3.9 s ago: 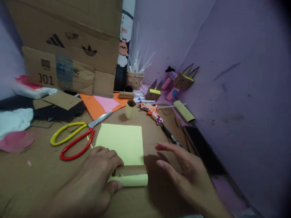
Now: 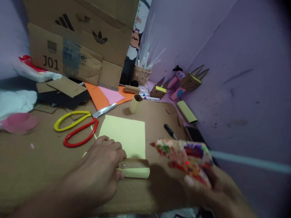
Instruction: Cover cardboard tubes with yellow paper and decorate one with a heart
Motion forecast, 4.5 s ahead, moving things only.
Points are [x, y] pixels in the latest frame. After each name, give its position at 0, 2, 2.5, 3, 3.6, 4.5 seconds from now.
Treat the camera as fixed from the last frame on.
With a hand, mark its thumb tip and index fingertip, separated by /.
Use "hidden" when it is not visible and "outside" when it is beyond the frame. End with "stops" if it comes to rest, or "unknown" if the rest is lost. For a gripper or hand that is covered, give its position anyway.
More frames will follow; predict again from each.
colorful patterned hot glue gun: [186, 156] [158, 111] stops
yellow paper sheet rolled around a cardboard tube: [124, 153] hidden hidden [135, 147] [127, 153] [124, 152]
right hand: [182, 174]/[174, 159] [163, 168]/[151, 141] [162, 166]/[156, 144] [139, 177]/[148, 157] [142, 178]/[146, 151] [140, 176]/[150, 150]

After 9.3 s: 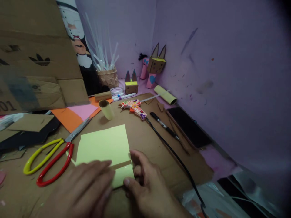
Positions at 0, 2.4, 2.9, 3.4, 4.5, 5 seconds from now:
yellow paper sheet rolled around a cardboard tube: [105, 157] [99, 189] [99, 192] [96, 199] outside [92, 206]
right hand: [126, 181]/[127, 152] [131, 179]/[128, 150] [129, 177]/[128, 158] [121, 176]/[127, 164] unknown

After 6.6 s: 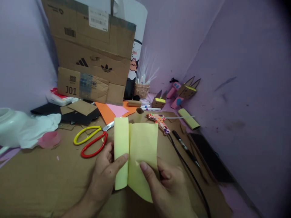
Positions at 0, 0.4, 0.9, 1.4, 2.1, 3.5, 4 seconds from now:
yellow paper sheet rolled around a cardboard tube: [133, 155] [134, 157] [128, 156] [118, 156] [139, 142] [150, 161] [143, 169]
left hand: [130, 151]/[124, 141] [131, 153]/[124, 143] [129, 153]/[126, 139] [117, 155]/[129, 149] [119, 142]/[134, 134] [131, 151]/[136, 153] [132, 162]/[130, 161]
right hand: [141, 164]/[140, 179] [145, 166]/[148, 184] [134, 173]/[123, 167] [128, 183]/[119, 166] [132, 159]/[130, 138] [187, 144]/[187, 135] [167, 173]/[166, 162]

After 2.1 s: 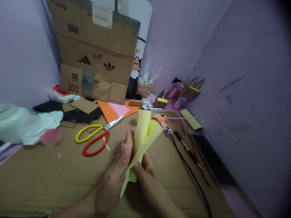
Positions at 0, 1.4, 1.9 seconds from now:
yellow paper sheet rolled around a cardboard tube: [142, 142] [153, 161] [144, 169]
left hand: [121, 141]/[137, 133] [134, 150]/[138, 152] [133, 162]/[132, 161]
right hand: [135, 159]/[132, 138] [191, 145]/[191, 136] [170, 174]/[168, 163]

